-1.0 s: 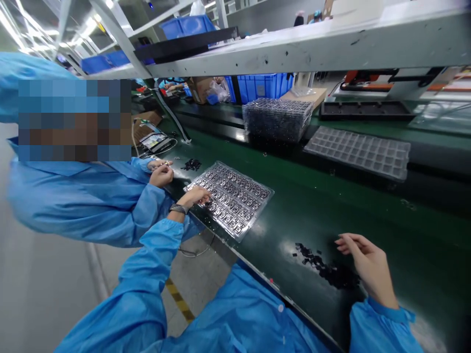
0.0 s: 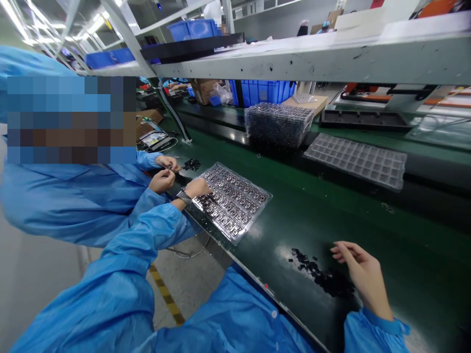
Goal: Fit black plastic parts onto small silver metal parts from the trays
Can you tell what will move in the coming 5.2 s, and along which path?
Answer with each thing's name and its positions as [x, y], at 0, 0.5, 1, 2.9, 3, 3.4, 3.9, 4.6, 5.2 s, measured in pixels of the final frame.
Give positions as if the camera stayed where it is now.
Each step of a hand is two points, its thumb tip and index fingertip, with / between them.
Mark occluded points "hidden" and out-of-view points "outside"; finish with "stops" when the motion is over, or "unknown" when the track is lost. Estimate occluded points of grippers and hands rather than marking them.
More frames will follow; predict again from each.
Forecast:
small silver metal part: hidden hidden hidden hidden hidden hidden hidden [324, 224] [330, 234]
left hand: [212, 192]/[206, 194] [215, 189]/[216, 188] [215, 185]/[215, 186] unknown
right hand: [337, 243]/[336, 246] [338, 243]/[336, 245] [340, 244]/[337, 246] [331, 248]/[329, 250] [328, 250]/[327, 253] [322, 269]/[319, 269] [324, 262]/[323, 266] [335, 248]/[333, 246] [343, 245]/[340, 245]

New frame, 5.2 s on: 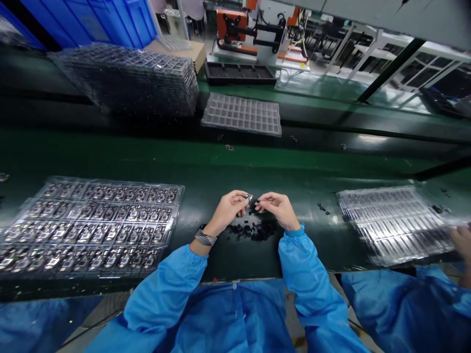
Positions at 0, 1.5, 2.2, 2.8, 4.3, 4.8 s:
left hand: [251, 200]/[249, 197] [253, 203]/[248, 200] [253, 202]/[248, 199] [254, 205]/[250, 201] [255, 207]/[251, 204] [257, 208]/[252, 204]

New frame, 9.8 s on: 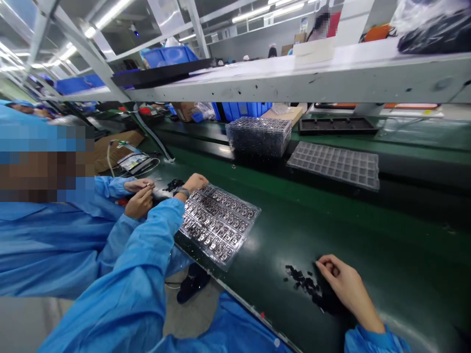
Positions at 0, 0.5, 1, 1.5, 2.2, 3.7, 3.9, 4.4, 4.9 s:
small silver metal part: hidden hidden hidden [323, 240] [321, 245] [325, 251] stops
right hand: [317, 263]/[319, 266] [321, 285]/[319, 282] [322, 260]/[325, 265] [331, 258]/[331, 256] [330, 255]/[328, 253] [330, 255]/[331, 255] stops

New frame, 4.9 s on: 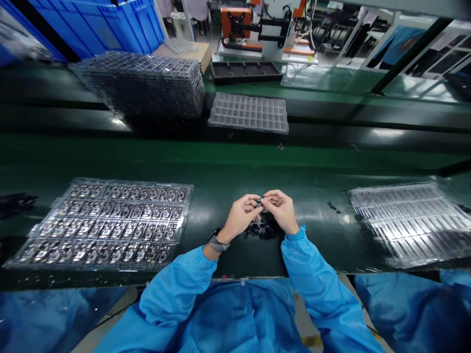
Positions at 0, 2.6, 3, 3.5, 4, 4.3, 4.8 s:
small silver metal part: hidden [188, 148] [244, 186] stops
clear plastic compartment tray: [249, 113] [249, 113] [249, 113] [249, 113] [259, 111] [251, 108] [243, 102]
left hand: [265, 208]/[261, 201] [189, 150]/[185, 150] [243, 186]/[240, 182] [238, 130]/[240, 126] [246, 114]/[241, 112] [249, 122]/[251, 128] [250, 116]/[249, 117]
right hand: [262, 200]/[266, 197] [267, 195]/[266, 200] [267, 194]/[265, 200] [270, 193]/[265, 196] [272, 195]/[271, 193] [270, 193]/[272, 192] [266, 195]/[266, 195]

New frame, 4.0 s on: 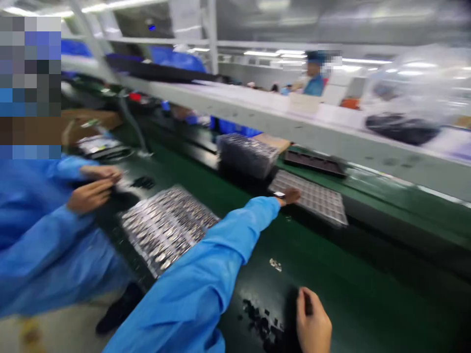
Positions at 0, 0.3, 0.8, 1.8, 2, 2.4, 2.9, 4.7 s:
clear plastic compartment tray: [309, 196] [303, 190] [297, 184] [249, 198] [196, 210] [158, 235] [161, 232] [164, 226]
left hand: [296, 194]/[292, 191] [297, 201]/[296, 205] [299, 197]/[298, 197] [214, 189]/[224, 187] [158, 211]/[169, 207] [125, 238]/[139, 233] [122, 253]/[146, 235] unknown
right hand: [297, 291]/[297, 288] [295, 286]/[298, 287] [290, 285]/[289, 286] [346, 283]/[313, 258] [259, 250]/[266, 232] [188, 267]/[207, 248] [190, 270]/[197, 255] [267, 314]/[266, 316]

